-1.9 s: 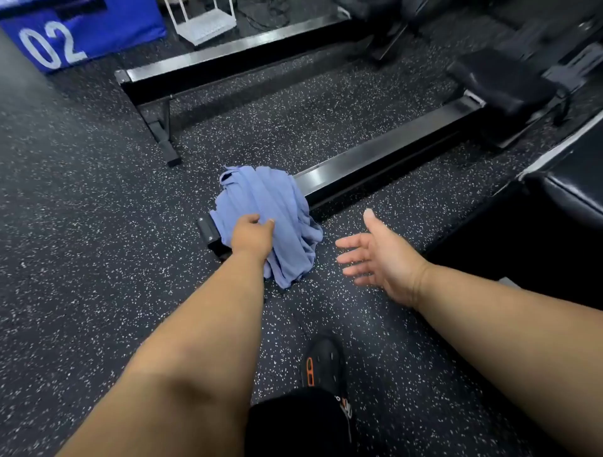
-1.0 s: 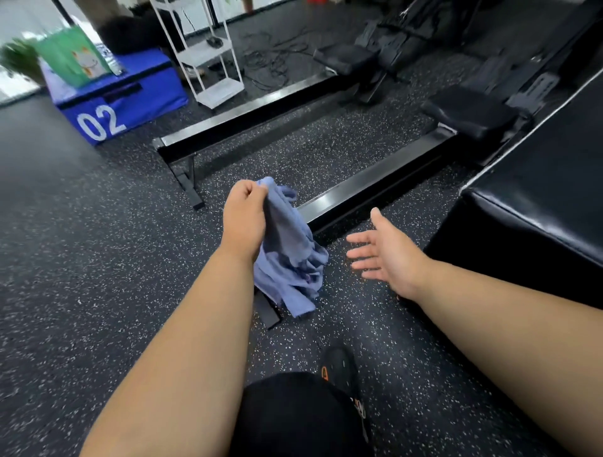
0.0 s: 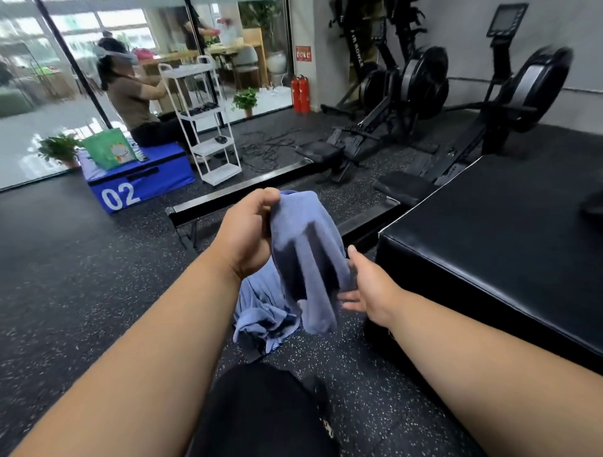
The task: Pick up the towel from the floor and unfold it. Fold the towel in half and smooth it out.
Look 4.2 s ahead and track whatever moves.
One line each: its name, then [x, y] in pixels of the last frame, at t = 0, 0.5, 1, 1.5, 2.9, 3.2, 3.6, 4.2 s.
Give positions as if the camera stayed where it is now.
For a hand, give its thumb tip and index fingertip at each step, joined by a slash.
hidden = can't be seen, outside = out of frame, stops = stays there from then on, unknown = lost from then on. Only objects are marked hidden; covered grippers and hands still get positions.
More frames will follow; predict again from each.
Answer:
light blue towel: [307, 254] [312, 274] [382, 285] [375, 293] [482, 342] [517, 315] [577, 325] outside
left hand: [279, 197]/[294, 199] [275, 198]/[297, 198] [271, 212]/[257, 211] [294, 254]/[264, 235] [350, 245]/[366, 249] [371, 203]/[393, 200] [438, 172]/[455, 166] [516, 178]/[517, 179]
right hand: [348, 246]/[335, 260] [364, 281]/[357, 271] [472, 225]/[459, 208] [471, 263]/[444, 255] outside outside outside outside

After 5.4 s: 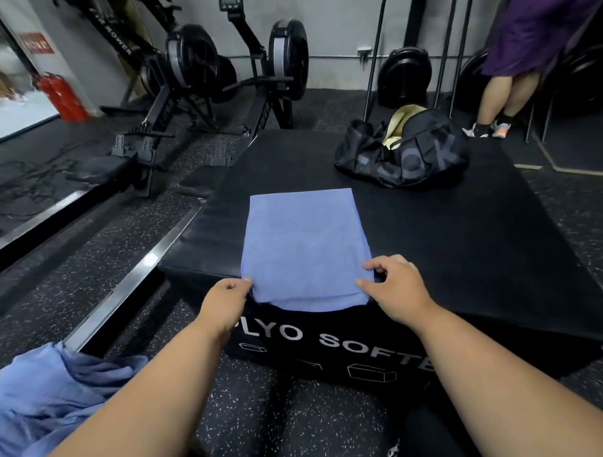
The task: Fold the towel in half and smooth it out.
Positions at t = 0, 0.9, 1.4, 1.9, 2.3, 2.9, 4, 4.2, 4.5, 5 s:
light blue towel: [306, 249] [308, 253] [308, 251] [312, 235] [315, 194] [323, 234] [328, 241] [326, 241] [326, 238] [309, 251]
left hand: [252, 276]/[242, 293] [240, 291]/[242, 281] [246, 301]/[245, 278] [252, 266]/[253, 268] [252, 166]/[252, 171] [266, 271]/[271, 270] [265, 302]/[268, 294] [265, 305]/[265, 291] [269, 288]/[271, 285] [206, 223]/[212, 230]
right hand: [357, 284]/[361, 269] [366, 294]/[369, 297] [367, 306]/[361, 297] [382, 265]/[373, 259] [384, 181]/[376, 176] [388, 272]/[382, 270] [393, 291]/[388, 278] [390, 287]/[388, 283] [392, 276]/[392, 277] [411, 222]/[405, 217]

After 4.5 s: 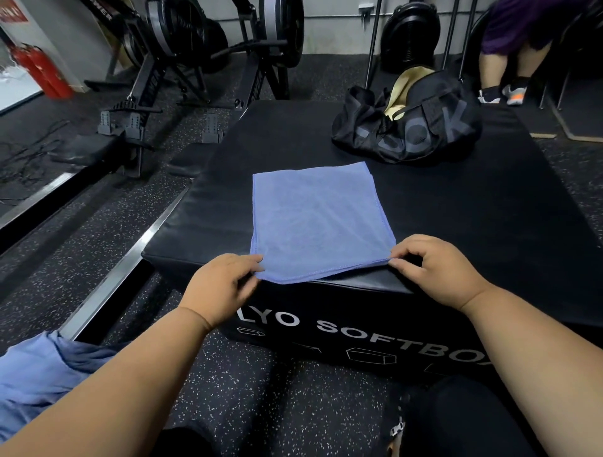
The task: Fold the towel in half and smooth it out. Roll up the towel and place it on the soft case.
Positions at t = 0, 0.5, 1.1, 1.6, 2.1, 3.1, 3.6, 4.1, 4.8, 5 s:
light blue towel: [319, 222] [294, 244] [207, 422] outside outside outside outside outside outside outside
left hand: [258, 278]/[260, 274] [170, 214]/[179, 222] outside outside outside outside outside outside outside outside
right hand: [393, 263]/[392, 265] [414, 207]/[408, 201] [362, 266]/[348, 260] [224, 433]/[227, 404] [200, 452]/[143, 453] outside outside outside outside outside

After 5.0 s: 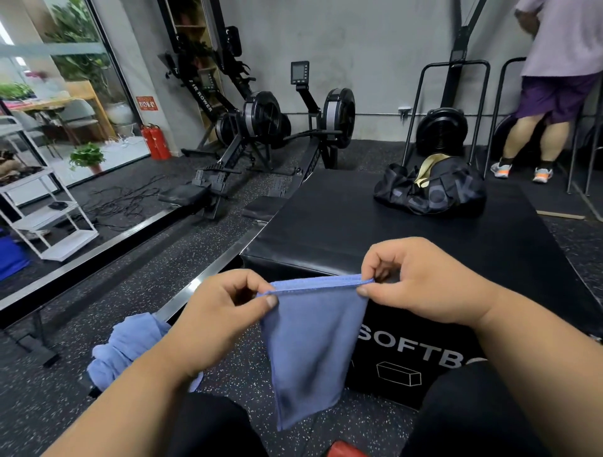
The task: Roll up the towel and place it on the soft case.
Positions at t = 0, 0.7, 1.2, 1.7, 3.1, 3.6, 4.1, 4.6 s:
light blue towel: [311, 344] [314, 342] [330, 343] [329, 157] [301, 263] [299, 263] [299, 264] [325, 247]
left hand: [276, 302]/[271, 305] [277, 299]/[284, 285] [287, 297]/[289, 300] [290, 118]/[297, 119] [257, 274]/[259, 257] [254, 280]/[255, 266] [256, 281]/[257, 269] [274, 253]/[275, 238]
right hand: [363, 291]/[370, 287] [357, 300]/[341, 280] [355, 294]/[359, 294] [351, 116]/[357, 113] [331, 223]/[341, 230] [324, 219]/[328, 224] [324, 225]/[328, 227] [377, 206]/[380, 205]

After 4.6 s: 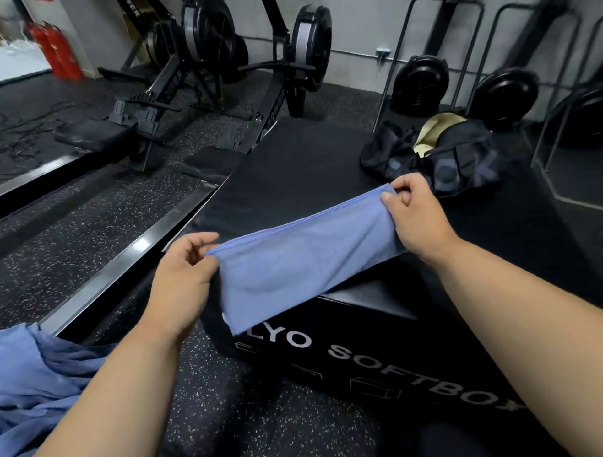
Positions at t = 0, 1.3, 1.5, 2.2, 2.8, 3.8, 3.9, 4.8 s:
light blue towel: [303, 256] [347, 248] [340, 246] [324, 236] [345, 248] [355, 251] [356, 251] [360, 253]
left hand: [216, 265]/[217, 240] [315, 247]/[287, 223] [306, 256]/[281, 232] [294, 287]/[296, 281] [344, 307]/[340, 307] [329, 260]/[321, 271] [329, 257]/[319, 269] [330, 292]/[326, 287]
right hand: [387, 193]/[391, 192] [394, 248]/[403, 225] [390, 240]/[396, 218] [363, 210]/[362, 188] [360, 321]/[349, 283] [383, 278]/[385, 261] [383, 279]/[388, 253] [391, 295]/[387, 280]

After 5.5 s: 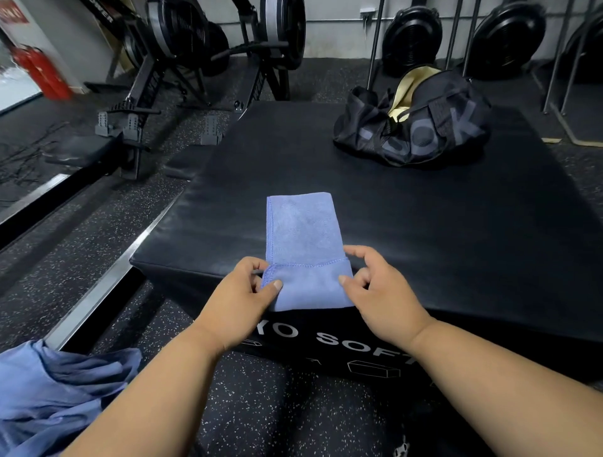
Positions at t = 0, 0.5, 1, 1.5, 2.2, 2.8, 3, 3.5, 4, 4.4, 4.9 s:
light blue towel: [305, 252] [305, 250] [305, 253] [305, 255] [305, 250] [305, 257] [306, 257] [306, 255] [306, 254] [307, 270] [306, 267]
left hand: [279, 280]/[274, 272] [278, 288]/[286, 277] [297, 314]/[292, 278] [278, 283]/[286, 278] [284, 295]/[291, 287] [288, 278]/[278, 257] [284, 269]/[275, 262] [295, 313]/[294, 266] [288, 294]/[295, 264] [280, 263]/[275, 260] [275, 255]/[267, 268]
right hand: [344, 277]/[342, 250] [346, 275]/[339, 268] [346, 281]/[333, 272] [344, 280]/[332, 276] [341, 288]/[330, 274] [341, 269]/[340, 243] [344, 267]/[340, 244] [340, 281]/[331, 265] [340, 288]/[332, 262] [333, 248]/[333, 239] [318, 246]/[329, 236]

